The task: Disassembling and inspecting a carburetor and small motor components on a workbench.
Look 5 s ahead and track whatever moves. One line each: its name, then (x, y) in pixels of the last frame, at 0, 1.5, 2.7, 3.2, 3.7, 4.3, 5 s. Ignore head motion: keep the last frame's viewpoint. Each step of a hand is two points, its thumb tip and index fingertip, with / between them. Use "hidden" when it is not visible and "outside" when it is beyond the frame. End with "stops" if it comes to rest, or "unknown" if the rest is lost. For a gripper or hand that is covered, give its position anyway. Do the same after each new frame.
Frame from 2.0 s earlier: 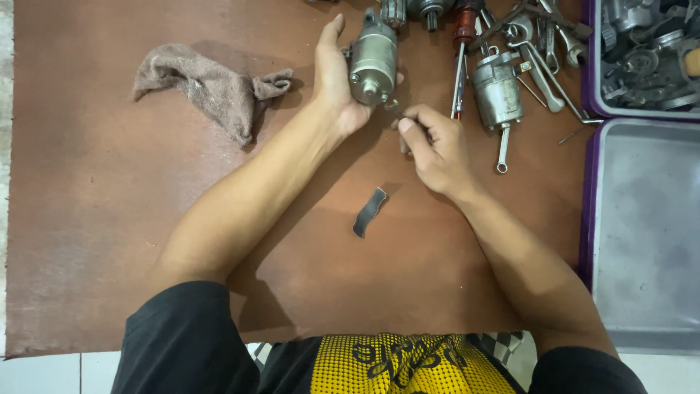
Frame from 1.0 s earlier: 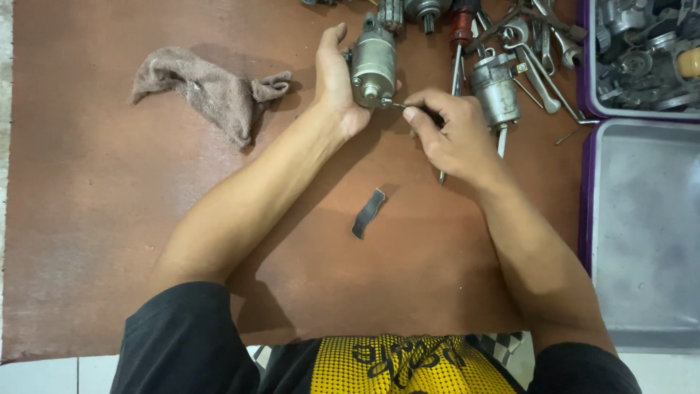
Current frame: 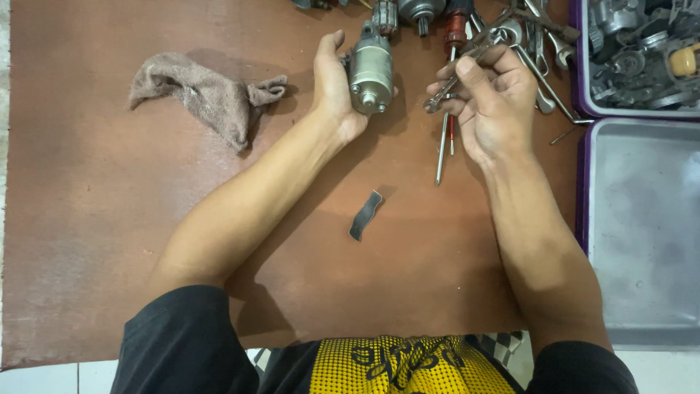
small silver starter motor: (371, 73) (367, 68) (379, 74) (385, 80) (403, 82) (423, 76) (423, 78)
small combination wrench: (452, 82) (388, 117) (408, 120) (421, 107) hidden hidden hidden
left hand: (336, 35)/(370, 41) (329, 32)/(370, 41) (338, 35)/(369, 45) (342, 37)/(366, 56) (368, 46)/(392, 31) (375, 43)/(372, 27) (371, 44)/(371, 30)
right hand: (465, 63)/(472, 61) (392, 123)/(384, 127) (384, 128)/(401, 105) (402, 122)/(415, 74) (406, 107)/(424, 70) (433, 84)/(450, 67) (478, 80)/(526, 49)

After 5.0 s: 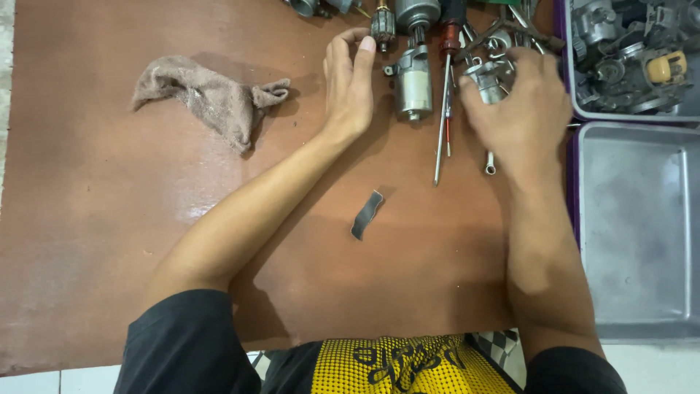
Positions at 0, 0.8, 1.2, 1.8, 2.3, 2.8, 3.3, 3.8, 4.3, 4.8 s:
larger grey starter motor: (489, 83) (489, 85) (484, 89) (417, 85) (401, 93) (375, 64) (378, 65) (381, 68) (380, 67) (393, 78)
small combination wrench: hidden hidden hidden hidden hidden (415, 114) (409, 111) (407, 129) (412, 103) (415, 118)
left hand: (365, 47)/(364, 34) (361, 48)/(363, 34) (355, 46)/(359, 34) (357, 26)/(406, 22) (400, 46)/(414, 55) (341, 2)/(385, 26) (339, 2)/(391, 33) (337, 4)/(394, 38) outside/(401, 30) (389, 24)/(393, 41)
right hand: (469, 82)/(513, 52) (483, 105)/(521, 60) (477, 114)/(510, 62) (411, 103)/(439, 65) (398, 102)/(421, 64) (425, 114)/(422, 102) (408, 118)/(409, 112) (402, 122)/(404, 116) (405, 116)/(411, 111) (426, 124)/(415, 101)

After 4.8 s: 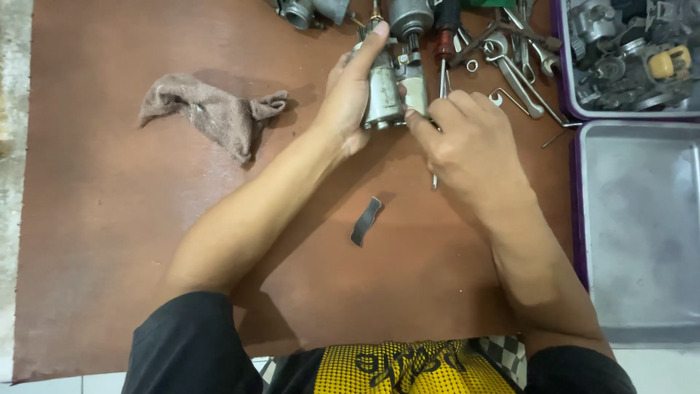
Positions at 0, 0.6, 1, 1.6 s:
larger grey starter motor: (381, 88) (377, 87) (379, 86) (372, 76)
small combination wrench: (409, 124) (428, 115) (392, 137) (385, 132)
left hand: (379, 34)/(387, 50) (373, 33)/(375, 41) (373, 32)/(375, 46) (353, 17)/(382, 33)
right hand: (421, 130)/(409, 107) (412, 123)/(441, 114) (388, 138)/(386, 126) (388, 169)/(371, 151)

